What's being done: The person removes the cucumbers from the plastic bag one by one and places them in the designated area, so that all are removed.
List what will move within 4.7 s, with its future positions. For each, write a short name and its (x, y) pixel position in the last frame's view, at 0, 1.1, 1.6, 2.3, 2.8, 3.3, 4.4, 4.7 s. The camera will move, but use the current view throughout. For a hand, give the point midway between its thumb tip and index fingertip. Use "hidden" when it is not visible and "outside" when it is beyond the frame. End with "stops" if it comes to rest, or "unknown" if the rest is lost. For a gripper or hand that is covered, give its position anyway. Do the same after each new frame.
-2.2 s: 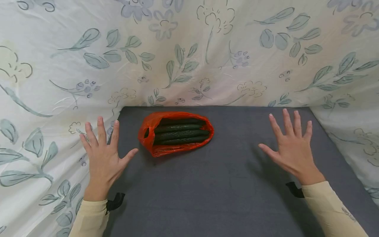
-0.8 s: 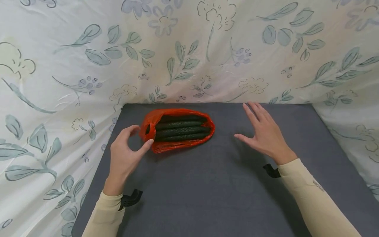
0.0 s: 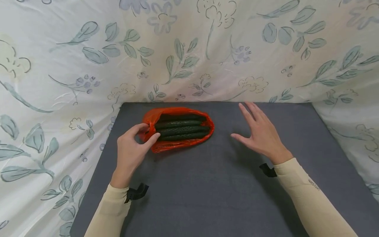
left hand: (155, 131) (153, 124) stops
right hand: (238, 121) (227, 119) (218, 120) (206, 121) (203, 119) (198, 120) (187, 121) (186, 121)

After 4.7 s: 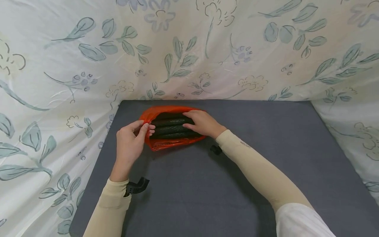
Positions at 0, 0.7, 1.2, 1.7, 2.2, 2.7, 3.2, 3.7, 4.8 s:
green cucumber: (176, 122) (176, 122) (175, 124) (174, 124) (175, 122) (178, 121) (179, 120) (184, 120) (200, 115)
left hand: (151, 124) (151, 124) (149, 124) (149, 124) (148, 124) (149, 124) (147, 124) (146, 124) (143, 123)
right hand: (184, 120) (184, 122) (184, 125) (183, 124) (187, 121) (192, 120) (197, 119) (205, 118) (225, 115)

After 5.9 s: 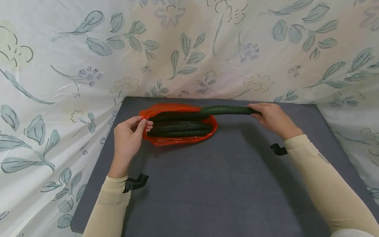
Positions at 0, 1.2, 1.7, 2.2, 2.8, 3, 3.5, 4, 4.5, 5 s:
green cucumber: (229, 110) (240, 108) (244, 112) (244, 116) (245, 117) stops
right hand: (252, 112) (262, 111) (265, 114) (264, 117) (262, 118) (262, 118) (262, 118) (261, 118) (258, 117) (251, 114)

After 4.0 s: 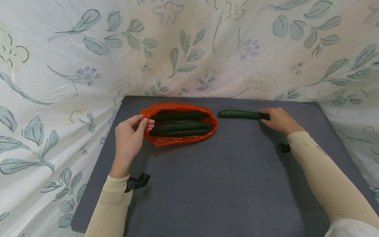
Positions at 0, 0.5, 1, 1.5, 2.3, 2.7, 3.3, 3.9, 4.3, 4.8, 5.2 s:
right hand: (262, 117) (259, 116) (251, 113) (244, 113) (230, 117) (221, 118) (213, 119) (204, 121) (201, 122) (196, 125) (195, 126)

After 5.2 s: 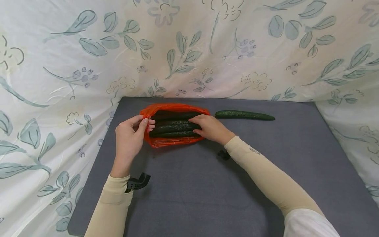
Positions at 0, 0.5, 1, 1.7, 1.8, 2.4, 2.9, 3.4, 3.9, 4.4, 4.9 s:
green cucumber: (179, 126) (180, 126) (179, 126) (179, 126) (179, 126) (181, 125) (182, 125) (184, 123) (188, 123) (192, 123) (197, 122)
right hand: (192, 127) (192, 127) (192, 127) (190, 126) (190, 126) (195, 125) (199, 124) (205, 124) (209, 123) (216, 123) (221, 121)

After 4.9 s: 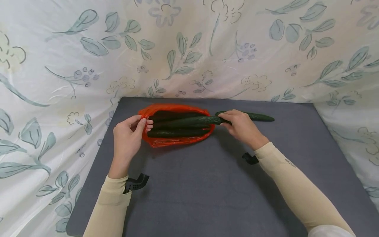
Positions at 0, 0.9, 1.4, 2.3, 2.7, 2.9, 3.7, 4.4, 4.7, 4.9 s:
green cucumber: (197, 122) (212, 117) (223, 116) (236, 115) (244, 116) (248, 117) (249, 121) stops
right hand: (221, 121) (236, 118) (247, 117) (262, 119) (269, 119) (273, 120) (272, 123) (271, 124) stops

